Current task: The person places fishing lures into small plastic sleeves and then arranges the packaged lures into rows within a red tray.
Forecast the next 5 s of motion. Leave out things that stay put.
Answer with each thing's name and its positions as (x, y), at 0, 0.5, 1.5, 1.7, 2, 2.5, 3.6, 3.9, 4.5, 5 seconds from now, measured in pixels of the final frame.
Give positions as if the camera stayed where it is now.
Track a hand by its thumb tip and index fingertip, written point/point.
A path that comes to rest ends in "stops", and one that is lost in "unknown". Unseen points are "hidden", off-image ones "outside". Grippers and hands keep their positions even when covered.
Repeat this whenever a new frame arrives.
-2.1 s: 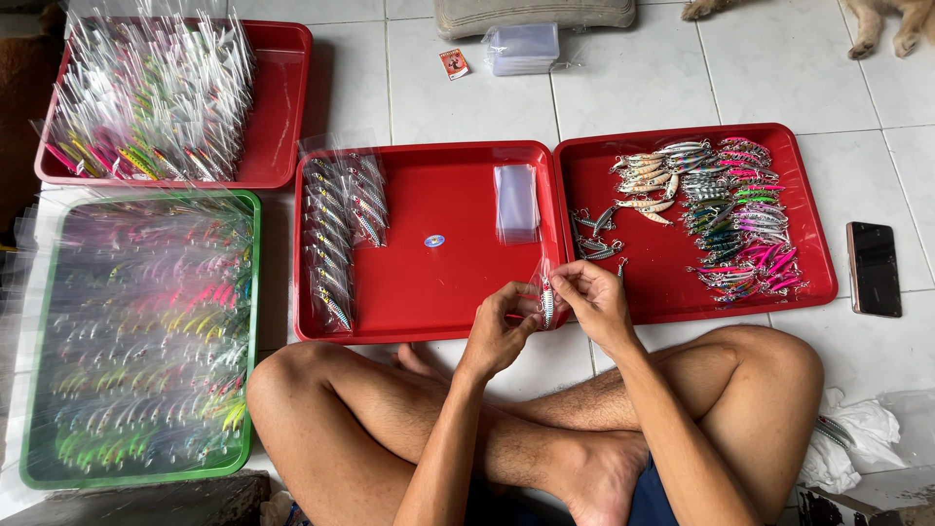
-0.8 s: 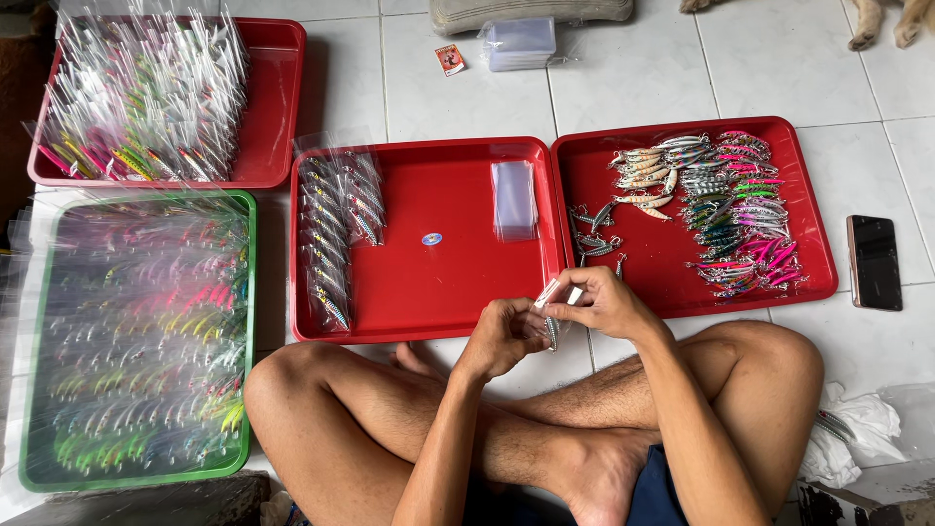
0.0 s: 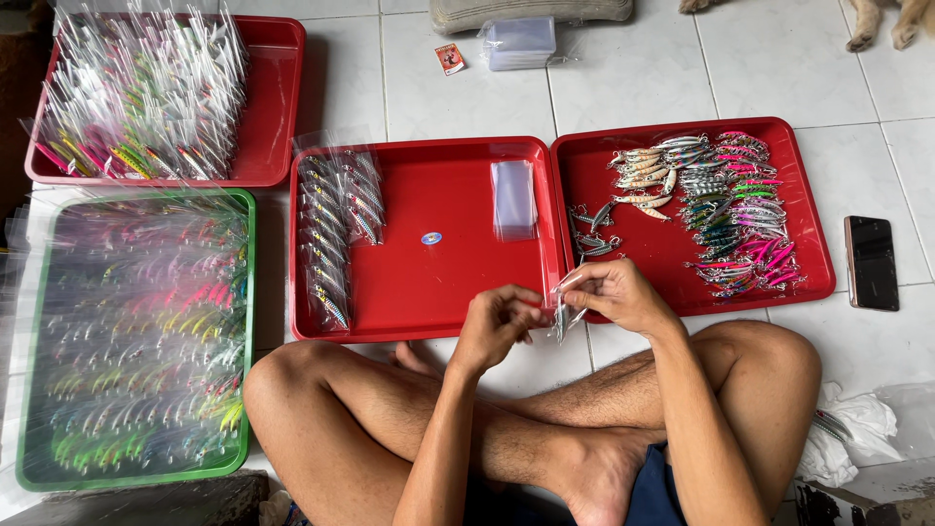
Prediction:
silver fishing lure in clear sleeve: (560, 316) (548, 314) (527, 308) (528, 307) (511, 300) (398, 249) (364, 235) (364, 231) (363, 230) (371, 239)
left hand: (543, 316)/(545, 304) (544, 307)/(543, 283) (525, 285)/(519, 282) (520, 283)/(516, 279) (498, 273)/(493, 271) (413, 267)/(374, 269) (441, 269)/(417, 263) (441, 269)/(417, 262) (447, 268)/(423, 262) (455, 268)/(430, 260)
right hand: (561, 299)/(558, 292) (550, 293)/(543, 291) (535, 314)/(535, 281) (537, 312)/(532, 278) (521, 300)/(517, 282) (406, 246)/(409, 228) (374, 237)/(376, 217) (372, 236)/(375, 215) (372, 246)/(379, 217) (428, 227)/(431, 200)

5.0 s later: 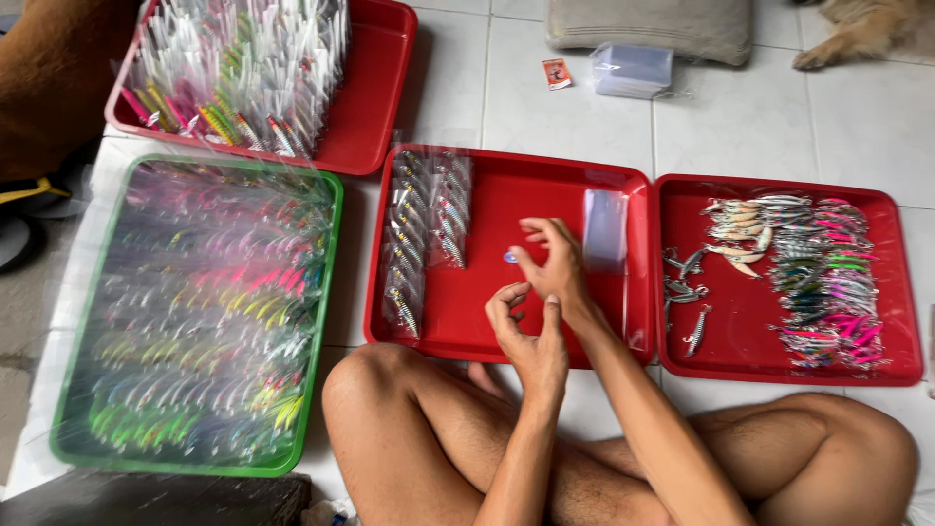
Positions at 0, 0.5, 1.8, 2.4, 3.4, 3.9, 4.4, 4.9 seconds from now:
silver fishing lure: (697, 330) (697, 330) (697, 330) (691, 327) (719, 314) (741, 307) (703, 326) (650, 332)
clear plastic sleeve: hidden (596, 265) (639, 348) (625, 341) (626, 334) (625, 341) (630, 336) (638, 347)
left hand: (553, 300)/(527, 287) (555, 302)/(535, 290) (633, 359)/(630, 349) (618, 352)/(613, 336) (626, 342)/(616, 337) (625, 346)/(623, 339) (626, 348)/(644, 345) (648, 349)/(648, 346)
right hand: (515, 249)/(522, 221) (598, 276)/(592, 268) (656, 350)/(651, 323) (688, 332)/(710, 317) (719, 324)/(719, 315) (729, 318)/(732, 311) (697, 335)/(696, 318) (648, 351)/(647, 325)

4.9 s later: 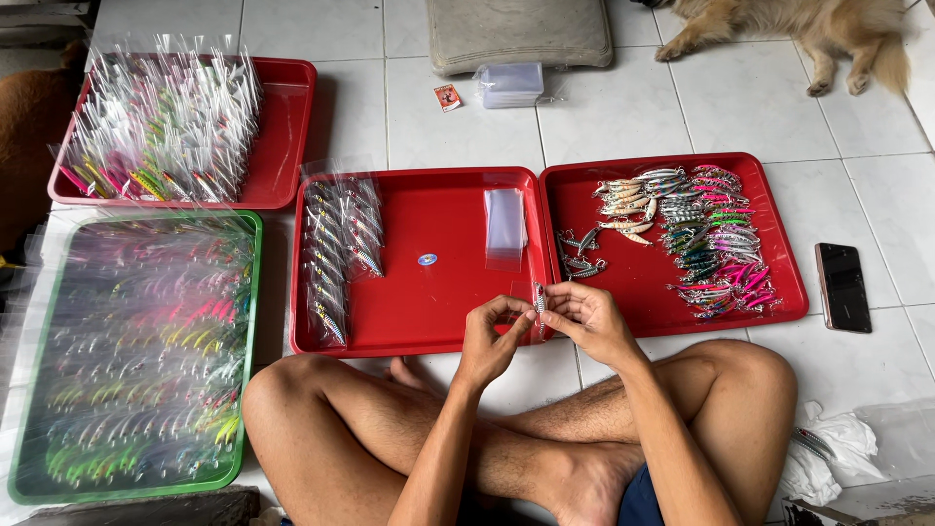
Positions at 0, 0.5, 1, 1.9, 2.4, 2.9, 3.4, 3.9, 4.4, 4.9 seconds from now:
silver fishing lure: (541, 300) (537, 300) (542, 300) (582, 280) (589, 275) (588, 276) (588, 276) (577, 285) (555, 293) (550, 295)
clear plastic sleeve: (526, 313) (517, 304) (526, 305) (531, 313) (511, 298) (523, 303) (495, 300) (538, 328) (531, 317) (532, 317)
left hand: (533, 313)/(535, 310) (520, 311)/(520, 317) (540, 314)/(541, 301) (538, 327)/(525, 314) (507, 308)/(487, 296) (529, 316)/(522, 302) (492, 299)/(491, 295) (531, 340)/(525, 325) (528, 330)/(522, 316) (527, 331)/(521, 318)
right hand: (538, 316)/(538, 294) (537, 314)/(537, 295) (542, 312)/(540, 294) (579, 290)/(585, 273) (584, 286)/(589, 272) (583, 286)/(590, 271) (584, 286)/(592, 270) (574, 292)/(579, 278) (553, 305)/(559, 290) (548, 307)/(554, 290)

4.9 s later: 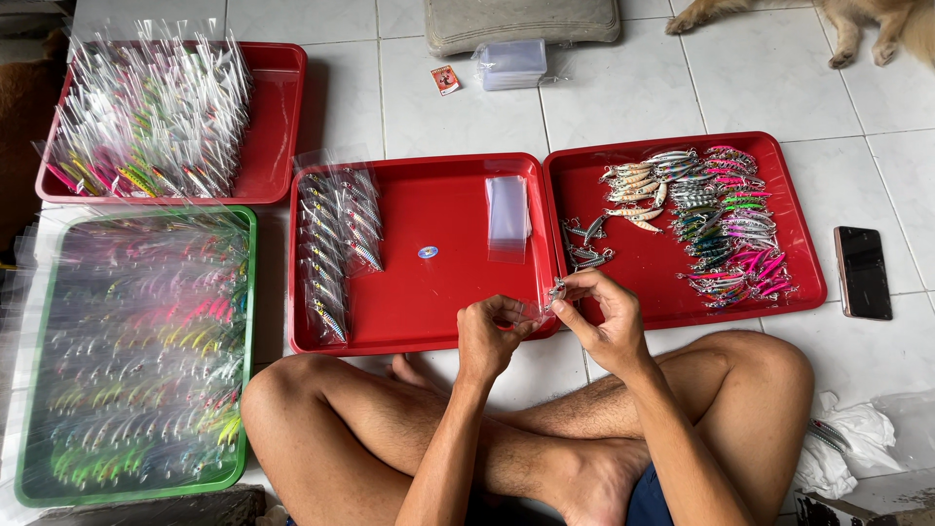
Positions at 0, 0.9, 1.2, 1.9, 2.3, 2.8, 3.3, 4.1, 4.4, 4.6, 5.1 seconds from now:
silver fishing lure: (555, 292) (554, 291) (549, 289) (546, 304) (548, 306) (533, 325) (532, 359) (525, 330) (523, 320) (516, 320) (425, 276)
clear plastic sleeve: (536, 311) (542, 307) (528, 315) (535, 316) (544, 319) (532, 330) (529, 356) (520, 318) (520, 311) (511, 313) (420, 263)
left hand: (531, 326)/(524, 313) (537, 325)/(535, 308) (548, 325)/(541, 311) (550, 328)/(545, 314) (551, 337)/(545, 323) (560, 333)/(552, 327) (555, 341)/(549, 339) (528, 305)/(518, 299) (518, 296)/(515, 291) (507, 293)/(499, 287) (442, 278)/(405, 267)
right hand: (553, 302)/(559, 285) (551, 303)/(554, 285) (544, 303)/(548, 286) (550, 305)/(545, 295) (543, 303)/(540, 281) (529, 315)/(530, 308) (523, 336)/(526, 332) (532, 299)/(540, 269) (524, 312)/(528, 283) (514, 309)/(517, 282) (434, 274)/(432, 259)

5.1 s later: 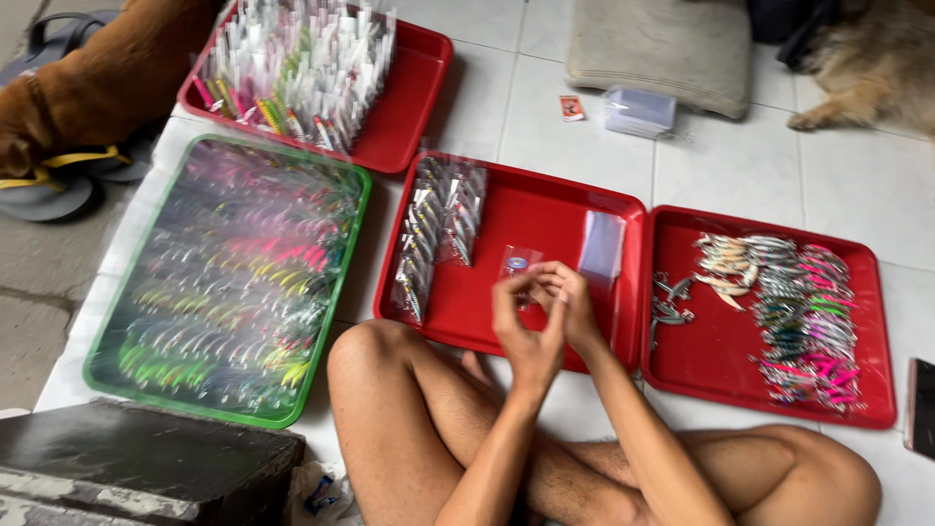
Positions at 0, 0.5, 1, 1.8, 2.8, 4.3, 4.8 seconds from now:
silver fishing lure: (517, 285) (458, 261) stops
clear plastic sleeve: (517, 272) (459, 249) stops
clear plastic sleeve: hidden hidden hidden (601, 269) (623, 349) (611, 340) (610, 339)
silver fishing lure: hidden hidden hidden hidden hidden (681, 290) (704, 288)
left hand: (562, 293)/(531, 273) (593, 306)/(579, 299) (584, 307)/(574, 300) (569, 299)/(561, 297) (621, 364)/(609, 343) (612, 352)/(611, 334) (612, 353)/(611, 333)
right hand: (528, 286)/(530, 271) (462, 254)/(469, 245) (481, 282)/(499, 243) (606, 291)/(597, 282) (653, 337)/(653, 319) (688, 291)/(678, 279) (700, 298)/(713, 289)

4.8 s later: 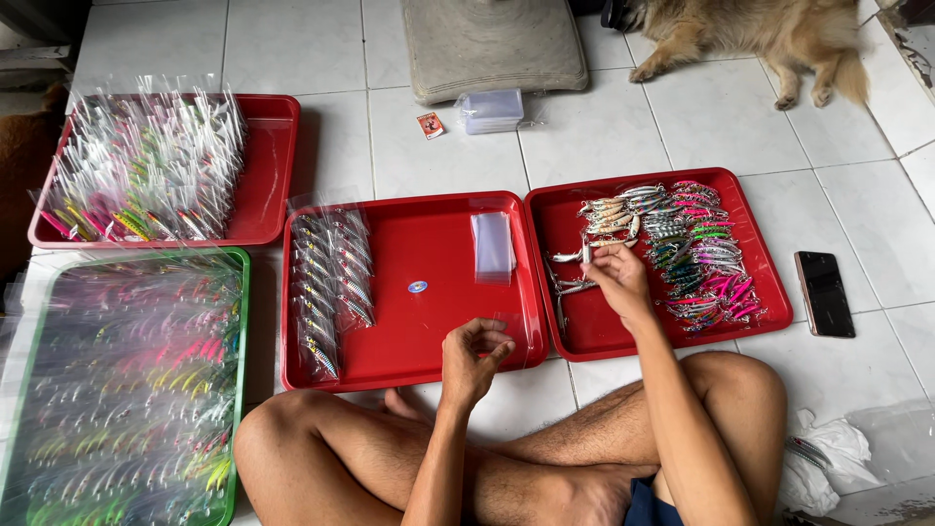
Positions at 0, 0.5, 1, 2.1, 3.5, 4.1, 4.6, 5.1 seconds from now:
silver fishing lure: (586, 256) (583, 272) (603, 271) (608, 284) (581, 298) (573, 296) (570, 285) (576, 277)
gray fishing lure with hooks: (577, 286) (574, 291) (576, 291) (584, 304) (572, 310) hidden hidden hidden
right hand: (585, 266)/(594, 253) (582, 287)/(585, 272) (594, 286)/(600, 275) (610, 297)/(608, 283) (585, 321)/(583, 304) (573, 318)/(565, 294) (574, 282)/(571, 277) (581, 272)/(577, 269)

